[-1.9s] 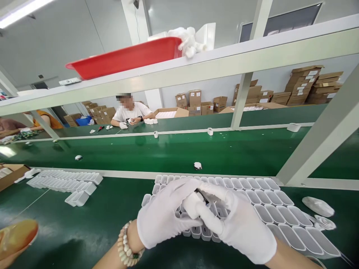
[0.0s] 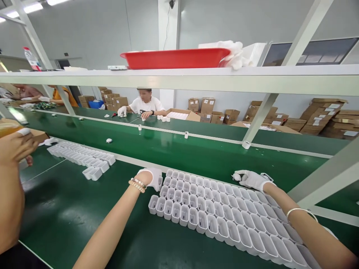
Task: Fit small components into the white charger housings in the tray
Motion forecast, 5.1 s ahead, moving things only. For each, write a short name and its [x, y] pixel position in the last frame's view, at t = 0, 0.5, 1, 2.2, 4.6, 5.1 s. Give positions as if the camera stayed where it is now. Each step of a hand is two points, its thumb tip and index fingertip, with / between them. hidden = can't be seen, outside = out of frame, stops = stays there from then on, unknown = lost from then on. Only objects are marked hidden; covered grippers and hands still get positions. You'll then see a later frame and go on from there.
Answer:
white charger housing: hidden [184, 180] [201, 193] [207, 196] [215, 175] [215, 175]
white-capped circuit component: [237, 177] [218, 174] [213, 202] [210, 203] hidden hidden
white-capped circuit component: [109, 140] [109, 140] [109, 140] [109, 140] [109, 140] [129, 149]
right hand: [234, 173]/[237, 175] [220, 182]/[219, 170] [217, 214]/[210, 194] [211, 213]/[205, 193] [186, 169]/[186, 160] [163, 155]/[164, 153]

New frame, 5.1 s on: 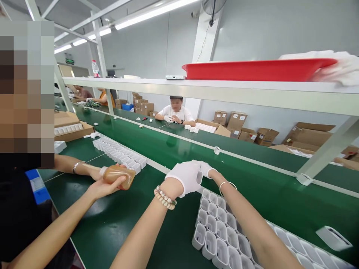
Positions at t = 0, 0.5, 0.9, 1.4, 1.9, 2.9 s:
white charger housing: [199, 178] [214, 175] [258, 227] [260, 237] [254, 236] [254, 237]
white-capped circuit component: [221, 177] [282, 209] hidden outside outside outside
left hand: [127, 194]/[108, 196] [221, 188]/[219, 175] [254, 234]/[268, 214] [253, 242]/[282, 227] [248, 238]/[263, 231] [264, 244]/[260, 233]

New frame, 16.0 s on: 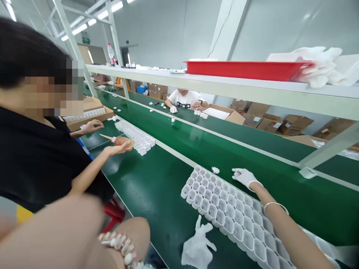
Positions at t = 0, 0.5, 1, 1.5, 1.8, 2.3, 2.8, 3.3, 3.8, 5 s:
white charger housing: [186, 191] [186, 191] [186, 191] [185, 188] [183, 188] [216, 201] [220, 206] [219, 205] [218, 206] [222, 208]
white-capped circuit component: hidden [222, 187] [218, 198] [218, 198] [218, 198] [229, 202] [230, 222] [229, 223] [228, 223] [223, 218]
white-capped circuit component: [215, 170] [215, 170] [242, 181] [242, 183] [242, 200] stops

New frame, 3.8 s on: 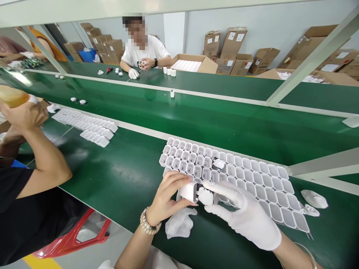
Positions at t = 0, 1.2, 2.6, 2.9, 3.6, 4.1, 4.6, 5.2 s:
white charger housing: [188, 192] [193, 194] [239, 148] stops
white charger housing: [167, 175] [167, 175] [157, 161] [190, 186] [193, 192] [192, 193] stops
white-capped circuit component: [219, 163] [219, 163] [216, 163] [220, 175] [209, 195] [209, 197] [205, 197] [201, 195]
left hand: [200, 210]/[195, 182] [201, 205]/[194, 186] [160, 169]/[157, 171] [196, 197]/[189, 180] [203, 207]/[199, 188] [203, 209]/[200, 189] [204, 214]/[200, 190] [202, 208]/[197, 189]
right hand: [207, 205]/[200, 185] [196, 214]/[195, 189] [216, 169]/[216, 163] [221, 182]/[216, 164] [209, 205]/[205, 185] [210, 206]/[206, 187] [205, 207]/[200, 185] [195, 210]/[195, 201]

